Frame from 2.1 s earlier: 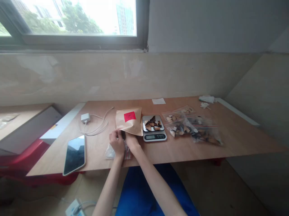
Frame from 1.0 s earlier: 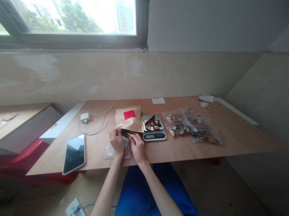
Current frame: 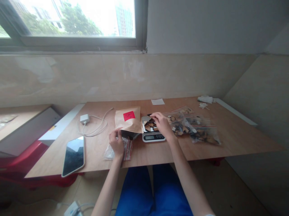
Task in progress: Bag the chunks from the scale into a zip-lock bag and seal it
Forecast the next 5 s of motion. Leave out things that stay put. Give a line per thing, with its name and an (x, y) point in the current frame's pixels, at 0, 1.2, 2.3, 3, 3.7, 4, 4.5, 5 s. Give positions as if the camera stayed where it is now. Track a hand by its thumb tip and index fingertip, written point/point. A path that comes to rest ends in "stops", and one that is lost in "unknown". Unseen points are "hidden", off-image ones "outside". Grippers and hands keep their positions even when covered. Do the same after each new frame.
brown paper pouch: (128, 121) (128, 120) (129, 120) (129, 120) (130, 117) (129, 112) (128, 108) (127, 108)
dried brown chunk: (149, 115) (156, 117) hidden hidden hidden hidden hidden hidden
left hand: (120, 130)/(121, 129) (120, 130)/(121, 129) (120, 131)/(122, 129) (120, 131)/(121, 130) (123, 122)/(123, 123) (118, 109)/(119, 111) (119, 103)/(119, 105) (115, 88)/(115, 92)
right hand: (154, 118)/(149, 117) (157, 114)/(156, 115) (126, 144)/(124, 133) (131, 142)/(123, 136) (130, 133)/(123, 126) (131, 150)/(126, 138) (130, 153)/(129, 143) (130, 154)/(127, 146)

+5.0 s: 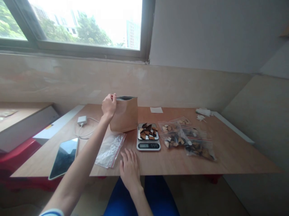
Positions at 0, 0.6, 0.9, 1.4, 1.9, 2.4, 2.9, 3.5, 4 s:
clear zip-lock bag: hidden hidden hidden (113, 149) (118, 147) (133, 145) (131, 130) (132, 132) (133, 132)
left hand: (115, 94)/(115, 97) (119, 120)/(111, 115) (120, 119)/(111, 111) (122, 148)/(120, 151) (126, 148)/(126, 153) (124, 144)/(127, 145) (125, 131)/(126, 124) (127, 133)/(128, 128) (128, 133)/(129, 127)
right hand: (122, 161)/(120, 153) (117, 163)/(117, 151) (106, 176)/(101, 167) (130, 159)/(123, 157) (134, 155)/(131, 151) (147, 148)/(148, 155) (158, 146)/(154, 149) (152, 142)/(156, 132) (149, 134)/(151, 127)

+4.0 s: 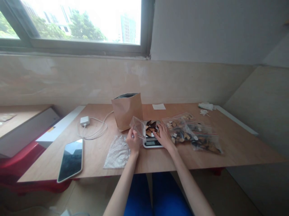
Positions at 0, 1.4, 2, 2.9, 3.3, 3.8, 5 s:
handful of dried brown chunks: (153, 131) (141, 127) (137, 133) (138, 133) (137, 133) hidden hidden
handful of dried brown chunks: hidden hidden hidden (149, 132) (150, 131) (141, 130) hidden
right hand: (154, 131)/(156, 124) (141, 124)/(140, 125) (148, 124)/(145, 123) (148, 130)/(145, 129) (151, 128)/(146, 128) (143, 127)/(139, 127) (150, 123)/(147, 119)

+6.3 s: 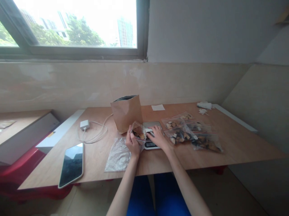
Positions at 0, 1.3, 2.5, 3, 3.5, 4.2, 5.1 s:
clear zip-lock bag: (138, 136) (146, 139) (154, 152) (154, 154) (154, 153) stops
left hand: (131, 134)/(130, 126) (141, 144)/(146, 135) (139, 147)/(140, 146) (137, 146)/(139, 143) (139, 147)/(139, 147) (138, 146)/(138, 145) (140, 148)/(141, 148)
right hand: (148, 132)/(147, 129) (150, 143)/(150, 135) (169, 142)/(164, 142) (169, 141)/(166, 142) (171, 142)/(166, 143) (168, 142)/(164, 143) (164, 146)/(163, 145)

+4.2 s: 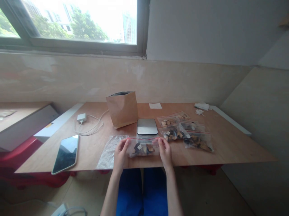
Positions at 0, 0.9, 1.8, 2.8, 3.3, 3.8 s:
left hand: (129, 141)/(131, 140) (131, 143)/(133, 143) (134, 143)/(135, 141) (136, 146)/(138, 145) stops
right hand: (159, 139)/(156, 140) (155, 142)/(154, 142) (153, 141)/(152, 141) (150, 144)/(148, 143) (147, 145)/(146, 145) (148, 145)/(147, 145)

